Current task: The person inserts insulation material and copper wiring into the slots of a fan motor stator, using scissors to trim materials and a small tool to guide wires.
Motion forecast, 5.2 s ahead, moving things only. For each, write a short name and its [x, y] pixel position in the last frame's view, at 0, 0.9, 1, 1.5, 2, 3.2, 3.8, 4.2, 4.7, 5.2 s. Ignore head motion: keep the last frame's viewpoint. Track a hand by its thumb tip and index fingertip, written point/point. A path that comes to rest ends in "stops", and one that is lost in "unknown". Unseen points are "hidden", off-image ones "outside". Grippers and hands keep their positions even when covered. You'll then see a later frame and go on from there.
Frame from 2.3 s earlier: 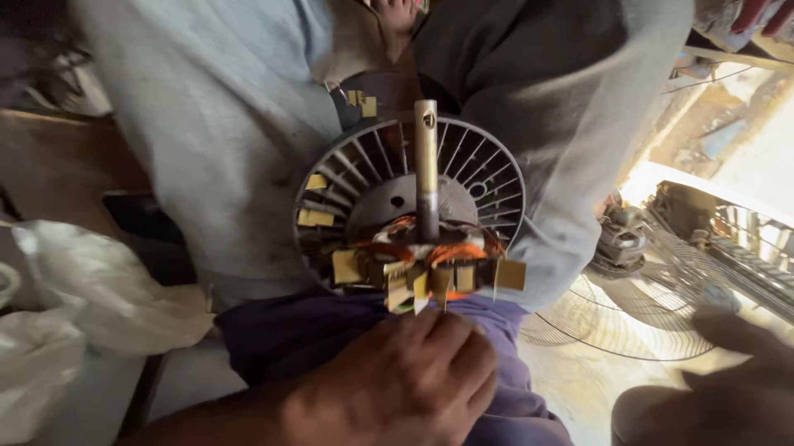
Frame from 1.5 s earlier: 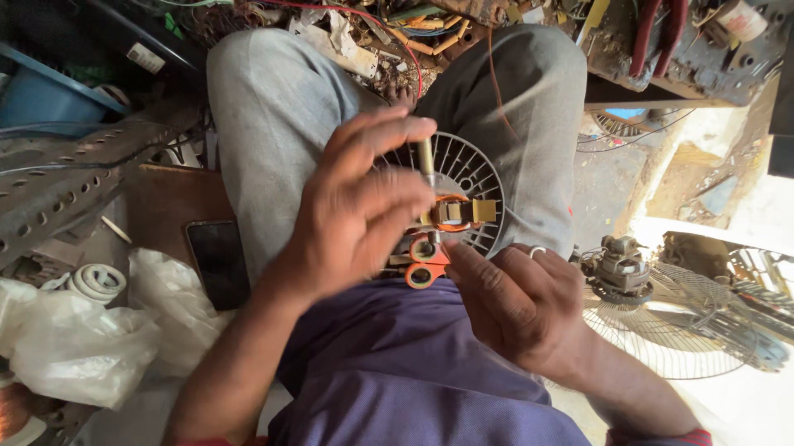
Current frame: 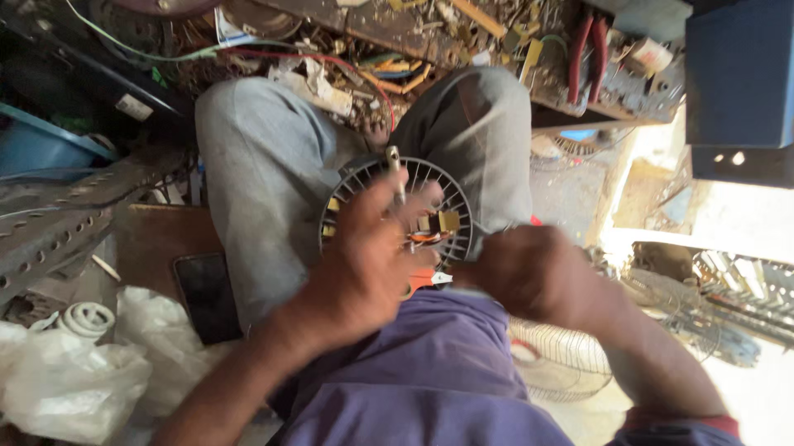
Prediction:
fan motor stator with shaft: [419, 225] [408, 230] [417, 229] [416, 221] [384, 235] [404, 238] [393, 215] [424, 232] [452, 253] [455, 259]
thin copper wire strand: hidden hidden hidden hidden [436, 126] [388, 164] [418, 123] [418, 137] [406, 116] [442, 146]
left hand: [409, 253]/[414, 242] [424, 259]/[430, 238] [417, 250]/[420, 237] [413, 246]/[415, 231] [405, 206]/[405, 197] [412, 249]/[387, 239] [387, 224]/[370, 182] [408, 222]/[387, 167] [451, 227]/[465, 214] [436, 286]/[421, 218]
right hand: [475, 279]/[463, 264] [451, 204]/[450, 195] [418, 176]/[415, 169] [478, 260]/[474, 255] [420, 232]/[422, 224] [401, 225]/[390, 222] [432, 210]/[409, 197] [473, 224]/[457, 181] [490, 253]/[475, 204] [504, 273]/[491, 229]

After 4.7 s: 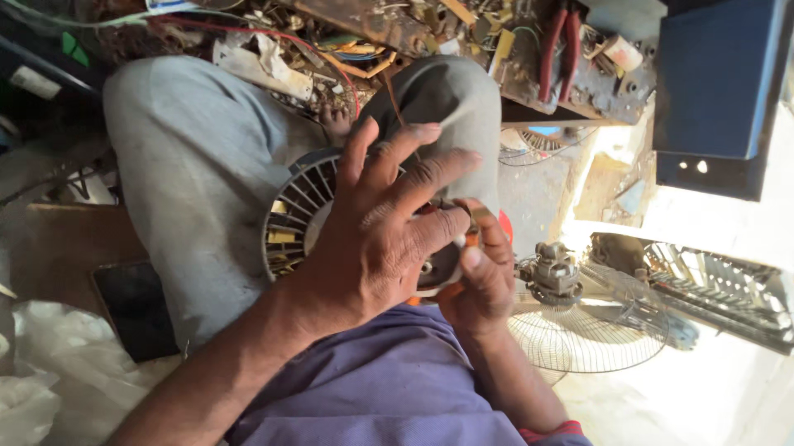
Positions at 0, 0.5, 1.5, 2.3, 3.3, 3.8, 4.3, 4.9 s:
fan motor stator with shaft: [437, 258] [439, 264] [375, 242] [387, 246] [369, 247] [391, 250] [385, 249] [406, 234]
thin copper wire strand: [393, 102] [431, 138] [407, 141] [432, 153] [416, 153] hidden hidden hidden
left hand: [439, 231]/[456, 218] [418, 295]/[407, 219] [353, 259]/[341, 250] [363, 260]/[351, 230] [371, 226]/[381, 217] [393, 258]/[397, 243] [393, 287]/[398, 267] [399, 264]/[411, 251]
right hand: [476, 259]/[461, 203] [489, 280]/[477, 231] [394, 269]/[403, 220] [430, 242]/[424, 224] [401, 295]/[383, 279] [413, 181]/[413, 174] [456, 266]/[464, 258] [451, 303]/[435, 286]

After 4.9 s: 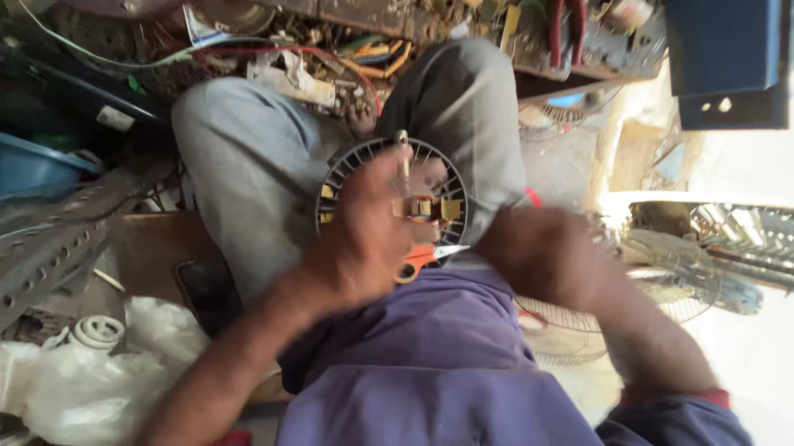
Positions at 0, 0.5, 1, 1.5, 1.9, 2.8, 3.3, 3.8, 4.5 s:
fan motor stator with shaft: [417, 208] [400, 223] [399, 230] [417, 230] [410, 218] [414, 234] [410, 222] [404, 221] [412, 220]
left hand: [416, 237]/[424, 222] [396, 203]/[402, 193] [418, 186]/[406, 174] [410, 228]/[408, 225] [401, 236]/[414, 222] [410, 218]/[405, 203] [421, 256]/[426, 239] [399, 222]/[406, 206] [404, 238]/[419, 225]
right hand: [475, 271]/[456, 256] [438, 264]/[436, 259] [418, 172]/[427, 168] [425, 152]/[419, 148] [465, 268]/[465, 258] [415, 161]/[414, 156] [454, 190]/[451, 185] [464, 275]/[475, 269] [463, 257]/[469, 246]

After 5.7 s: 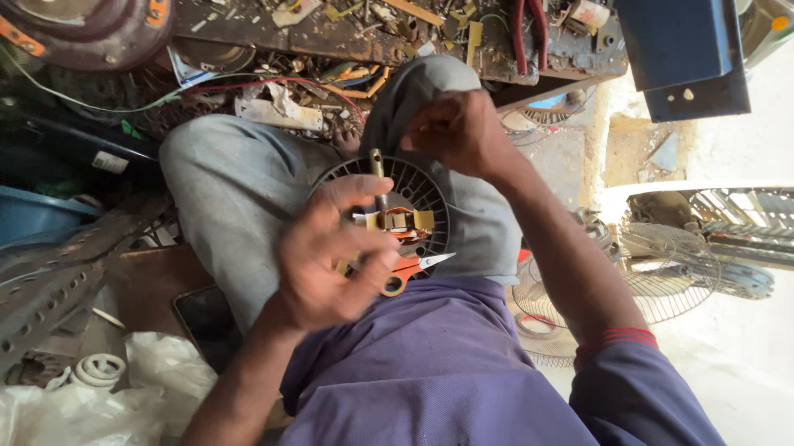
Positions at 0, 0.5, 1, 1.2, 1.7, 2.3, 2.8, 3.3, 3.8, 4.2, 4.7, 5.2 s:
fan motor stator with shaft: [392, 222] [393, 227] [376, 224] [382, 228] [399, 223] [411, 234] [405, 230] [388, 234] [390, 222] [402, 229] [392, 223] [389, 230]
thin copper wire strand: hidden hidden [406, 103] [379, 117] [326, 130] [326, 130] [326, 130] [326, 130] [326, 130] [326, 130] [374, 128] hidden
left hand: [387, 241]/[383, 230] [379, 221]/[383, 212] [397, 255]/[367, 231] [400, 251]/[361, 214] [402, 250]/[397, 223] [419, 250]/[411, 224] [417, 254]/[415, 229] [392, 257]/[355, 198] [380, 236]/[353, 185] [393, 241]/[388, 227] [399, 186]/[384, 177] [403, 254]/[409, 237]
right hand: [409, 142]/[408, 135] [447, 293]/[429, 274] [416, 192]/[410, 185] [403, 200]/[406, 194] [437, 207]/[433, 170] [433, 245]/[429, 236] [436, 244]/[429, 236] [411, 254]/[408, 221] [411, 240]/[416, 208] [428, 228]/[392, 204] [399, 154]/[398, 151] [457, 232]/[449, 223]

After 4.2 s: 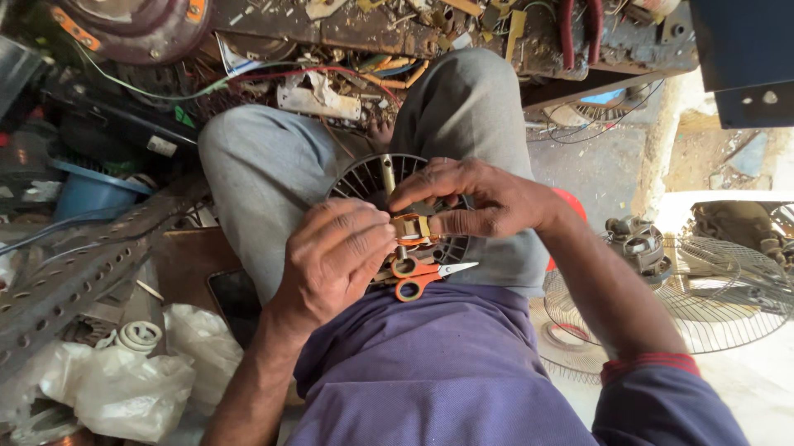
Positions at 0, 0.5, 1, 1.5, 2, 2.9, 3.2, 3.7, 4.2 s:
fan motor stator with shaft: [404, 228] [398, 220] [394, 228] [392, 225] [394, 219] [397, 220] [387, 228] [396, 223] [389, 227]
thin copper wire strand: [341, 146] [381, 123] hidden hidden hidden hidden hidden hidden hidden
left hand: [395, 240]/[388, 227] [406, 183]/[393, 172] [407, 253]/[413, 236] [396, 248]/[394, 231] [395, 237]/[403, 233] [369, 212]/[383, 202] [396, 252]/[398, 235] [386, 207]/[384, 190] [392, 227]/[385, 222]
right hand: [431, 228]/[397, 201] [411, 148]/[410, 146] [462, 235]/[452, 226] [411, 162]/[410, 157] [470, 282]/[459, 264] [451, 293]/[441, 277] [424, 182]/[419, 179] [450, 279]/[429, 261] [392, 144]/[396, 137]

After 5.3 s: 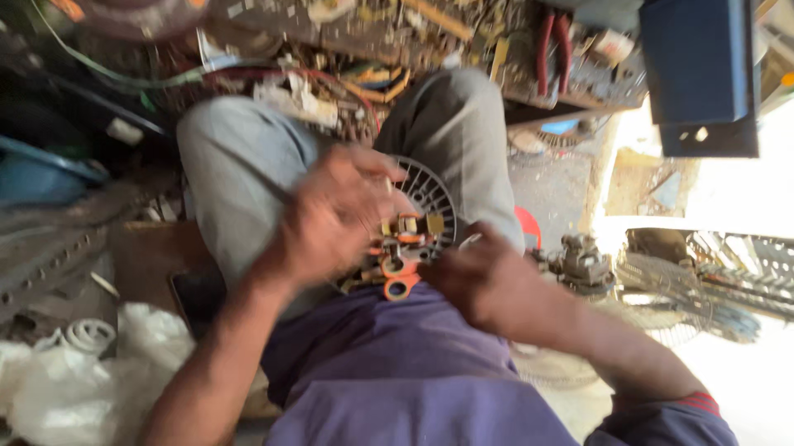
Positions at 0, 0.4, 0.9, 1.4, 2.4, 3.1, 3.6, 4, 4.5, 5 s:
fan motor stator with shaft: [402, 227] [396, 231] [396, 230] [376, 232] [389, 237] [388, 245] [389, 239] [379, 235] [393, 236] [393, 234]
left hand: [387, 216]/[390, 206] [391, 223]/[375, 224] [404, 263]/[410, 243] [378, 203]/[383, 193] [376, 225]/[386, 219] [397, 189]/[387, 188] [399, 269]/[406, 249] [400, 194]/[387, 189] [395, 268]/[390, 256] [400, 258]/[398, 250]
right hand: [444, 283]/[438, 269] [400, 152]/[399, 148] [454, 225]/[463, 218] [416, 259]/[411, 249] [426, 305]/[412, 286] [407, 177]/[411, 167] [430, 214]/[426, 209] [403, 182]/[409, 182] [446, 208]/[441, 202] [420, 191]/[416, 185]

